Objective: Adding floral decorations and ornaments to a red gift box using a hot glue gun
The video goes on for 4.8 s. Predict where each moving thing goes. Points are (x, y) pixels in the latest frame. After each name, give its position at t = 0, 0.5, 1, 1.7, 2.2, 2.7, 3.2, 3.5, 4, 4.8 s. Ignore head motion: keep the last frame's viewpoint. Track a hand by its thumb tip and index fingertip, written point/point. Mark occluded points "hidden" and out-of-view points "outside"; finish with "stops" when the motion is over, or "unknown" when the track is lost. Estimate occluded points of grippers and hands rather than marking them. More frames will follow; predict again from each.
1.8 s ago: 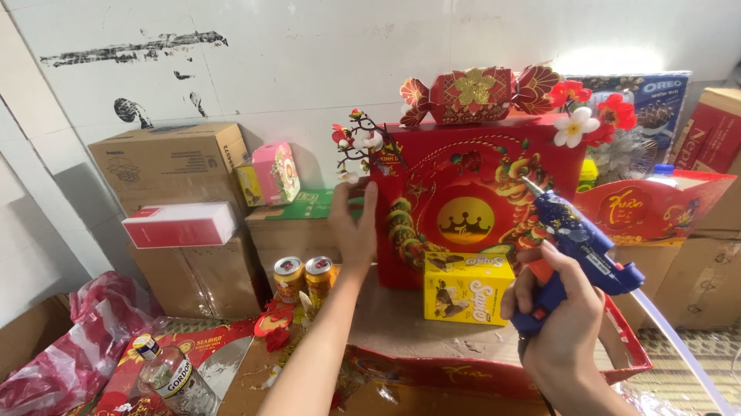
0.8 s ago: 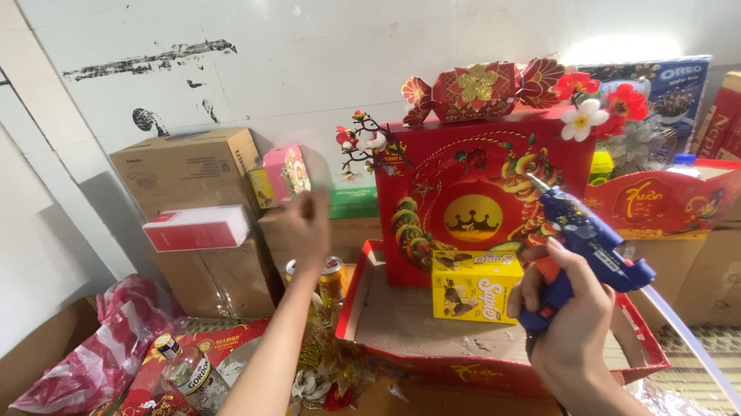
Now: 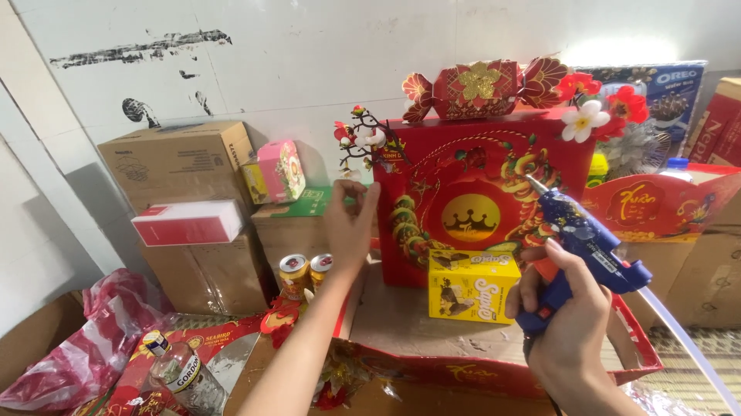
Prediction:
left hand: (376, 186)/(367, 195) (377, 185)/(371, 192) (389, 186)/(376, 191) (396, 216)/(375, 202) (342, 200)/(348, 204) (339, 198)/(338, 205) (342, 205)/(337, 199) (346, 203)/(340, 197) (346, 204)/(339, 193) (336, 196)/(339, 192)

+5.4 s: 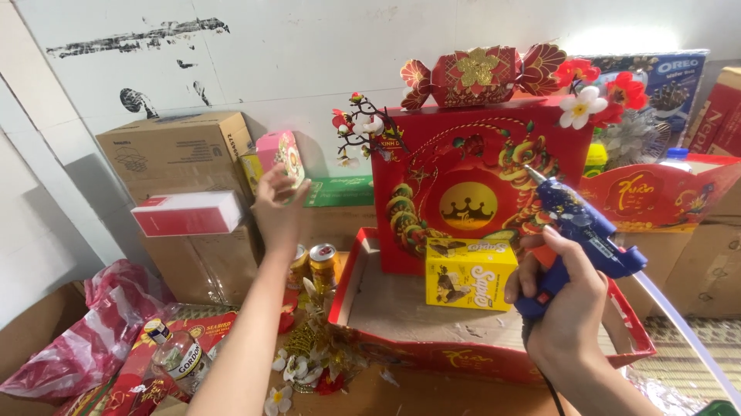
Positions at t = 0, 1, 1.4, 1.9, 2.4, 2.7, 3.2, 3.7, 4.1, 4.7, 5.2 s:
gold glitter poinsettia flower: (320, 303) (311, 324) (308, 314) (274, 290) (253, 274) (249, 269) (248, 264) (300, 295) (312, 304) stops
white blossom sprig with stem: (296, 367) (296, 367) (296, 367) (296, 367) (296, 367) (296, 367) (296, 367) (296, 367) (296, 367) (202, 302) (277, 221)
single white blossom head: hidden hidden hidden hidden hidden hidden hidden hidden hidden (253, 320) (304, 292)
left hand: (310, 180)/(286, 167) (328, 347)/(319, 316) (304, 314)/(300, 298) (250, 304)/(234, 290) (226, 297)/(210, 287) (218, 293)/(205, 285) (219, 291)/(211, 288) (268, 294)/(270, 281) (262, 347)/(249, 326) (221, 333)/(216, 336) (299, 258)/(309, 245)

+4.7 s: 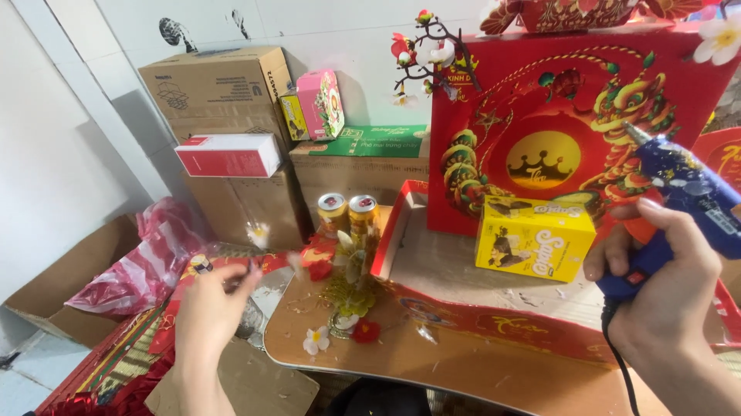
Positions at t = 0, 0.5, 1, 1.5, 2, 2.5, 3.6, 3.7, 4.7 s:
blue hot glue gun: (688, 191) (692, 196) (686, 200) (606, 200) (629, 201) (640, 204) (592, 238) (608, 236) (576, 235)
white blossom sprig with stem: (257, 239) (346, 148) (599, 83) (583, 118) (531, 128) (418, 98) (420, 130) (435, 114) (436, 145)
single white blossom head: (294, 265) (350, 240) (553, 249) (499, 255) (533, 235) (529, 256) (496, 295) stops
left hand: (263, 274)/(258, 276) (349, 204)/(358, 191) (528, 149)/(551, 147) (529, 180)/(556, 182) (484, 194)/(509, 192) (398, 167)/(411, 155) (439, 181)/(450, 171) (437, 177)/(445, 174) (455, 197)/(448, 178)
right hand: (649, 206)/(614, 221) (653, 207)/(616, 222) (627, 200)/(614, 194) (520, 228)/(536, 182) (541, 219)/(558, 194) (554, 220)/(567, 193) (544, 261)/(524, 298) (554, 257)/(532, 293) (525, 260)/(533, 302)

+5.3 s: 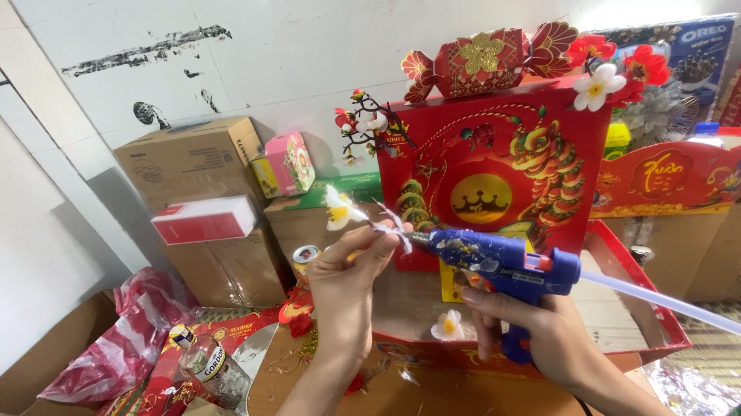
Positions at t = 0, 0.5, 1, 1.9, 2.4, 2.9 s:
blue hot glue gun: (502, 263) (500, 265) (492, 270) (517, 261) (506, 266) (630, 233)
white blossom sprig with stem: (346, 211) (332, 209) (317, 202) (353, 200) (341, 197) (371, 201)
left hand: (394, 240)/(388, 227) (382, 237)/(376, 224) (373, 230)/(372, 222) (399, 239)/(395, 231) (390, 237)/(386, 228) (416, 237)/(412, 229)
right hand: (467, 293)/(495, 324) (465, 297)/(495, 332) (463, 299)/(470, 313) (478, 292)/(501, 338) (475, 298)/(490, 318) (629, 258)/(639, 262)

